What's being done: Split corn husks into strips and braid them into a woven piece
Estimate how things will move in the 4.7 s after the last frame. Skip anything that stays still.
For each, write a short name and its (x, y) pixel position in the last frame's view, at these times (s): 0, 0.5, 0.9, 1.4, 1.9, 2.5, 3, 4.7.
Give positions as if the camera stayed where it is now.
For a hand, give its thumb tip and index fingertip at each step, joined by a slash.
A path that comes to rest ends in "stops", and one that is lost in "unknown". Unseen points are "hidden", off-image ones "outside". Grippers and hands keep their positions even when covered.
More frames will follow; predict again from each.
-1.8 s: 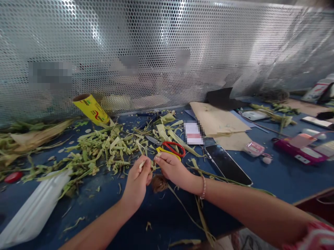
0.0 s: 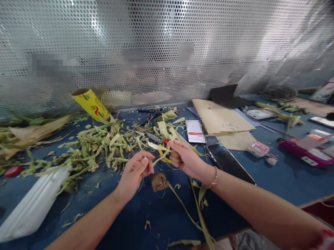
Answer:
pale green corn husk strips: (158, 159) (157, 159) (151, 156) (150, 156) (152, 155) (151, 156) (150, 155) (159, 172)
left hand: (148, 159)/(153, 161) (158, 164)/(158, 158) (148, 158)/(152, 160) (147, 158)/(150, 162) (149, 158)/(151, 161) (150, 157)/(151, 158) (150, 156)/(152, 157) (158, 170)/(162, 179)
right hand: (167, 142)/(173, 149) (161, 151)/(166, 158) (157, 162)/(158, 161) (159, 166)/(154, 165) (157, 169)/(154, 169) (158, 172)/(150, 167) (159, 171)/(152, 171) (166, 177)/(160, 185)

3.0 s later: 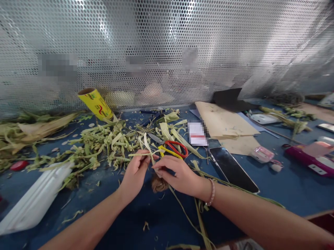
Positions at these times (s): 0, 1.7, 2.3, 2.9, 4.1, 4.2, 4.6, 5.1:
pale green corn husk strips: (151, 155) (160, 172) (155, 162) (159, 167) (156, 167) (157, 166) (157, 168) (157, 165)
left hand: (152, 156)/(153, 157) (160, 170)/(163, 179) (152, 162)/(151, 174) (159, 170)/(159, 177) (152, 162)/(148, 173) (154, 164)/(151, 176) (160, 173)/(154, 178) (157, 169)/(158, 175)
right hand: (160, 171)/(153, 171) (167, 178)/(160, 185) (165, 161)/(159, 166) (163, 172)/(164, 174) (163, 175)/(155, 167) (162, 173)/(158, 168) (159, 169)/(164, 170) (160, 166)/(162, 165)

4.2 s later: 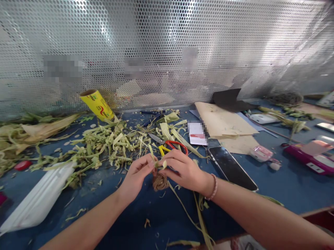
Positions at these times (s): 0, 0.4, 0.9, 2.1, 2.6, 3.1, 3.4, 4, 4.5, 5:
left hand: (155, 163)/(152, 174) (161, 171)/(155, 176) (158, 168)/(159, 174) (149, 160)/(149, 172) (149, 160)/(149, 170) (155, 164)/(154, 172) (154, 165)/(156, 168) (156, 166)/(157, 169) (159, 169)/(157, 173) (156, 165)/(154, 173)
right hand: (162, 171)/(159, 167) (160, 167)/(164, 168) (161, 164)/(162, 164) (164, 160)/(160, 165) (163, 172)/(153, 163) (166, 172)/(158, 171) (164, 168)/(160, 169) (163, 169)/(161, 170) (158, 164)/(162, 168) (162, 161)/(162, 165)

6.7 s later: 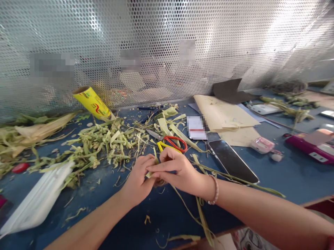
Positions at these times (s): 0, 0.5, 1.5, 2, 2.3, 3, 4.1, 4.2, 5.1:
pale green corn husk strips: (153, 169) (152, 166) (154, 166) (154, 165) (152, 165) (156, 165) (157, 158) (157, 159) (153, 155)
left hand: (158, 168)/(157, 176) (153, 165)/(156, 176) (152, 162)/(150, 177) (152, 160)/(153, 173) (152, 160)/(153, 173) (152, 167)/(152, 163) (153, 159)/(153, 159) (153, 157)/(152, 158) (148, 155)/(149, 152)
right hand: (154, 175)/(147, 172) (156, 165)/(157, 162) (159, 162)/(158, 150) (158, 162)/(152, 165) (152, 170)/(155, 169) (157, 160)/(161, 160) (157, 159)/(162, 154) (157, 158)/(162, 153) (162, 155)/(157, 148)

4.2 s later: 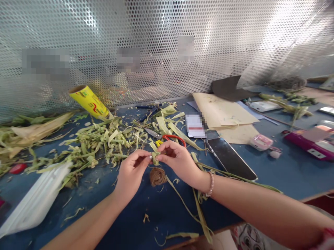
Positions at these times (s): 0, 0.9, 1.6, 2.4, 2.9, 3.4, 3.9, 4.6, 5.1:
left hand: (151, 156)/(150, 157) (146, 154)/(147, 151) (146, 154)/(143, 147) (147, 158)/(150, 161) (156, 165)/(147, 154) (159, 164)/(156, 158) (150, 158)/(152, 163) (148, 158)/(149, 165) (145, 151)/(142, 160)
right hand: (155, 157)/(159, 152) (160, 154)/(155, 147) (157, 148)/(157, 151) (157, 150)/(157, 154) (162, 146)/(162, 151) (165, 144)/(165, 148) (159, 153)/(158, 157) (157, 154)/(157, 158) (160, 148)/(163, 153)

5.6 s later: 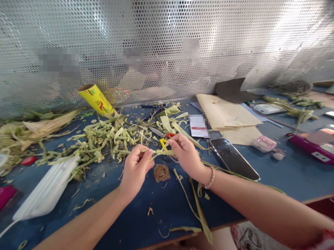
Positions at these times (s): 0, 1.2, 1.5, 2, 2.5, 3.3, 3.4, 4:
left hand: (152, 151)/(151, 158) (155, 150)/(153, 155) (162, 152)/(159, 155) (156, 153)/(152, 161) (157, 151)/(151, 161) (161, 154)/(160, 155) (162, 155)/(159, 157) (162, 158)/(166, 159)
right hand: (168, 140)/(171, 146) (162, 149)/(168, 155) (162, 152)/(164, 156) (160, 151)/(161, 155) (161, 144)/(163, 149) (166, 144)/(166, 147) (166, 144)/(165, 146) (166, 141)/(167, 145)

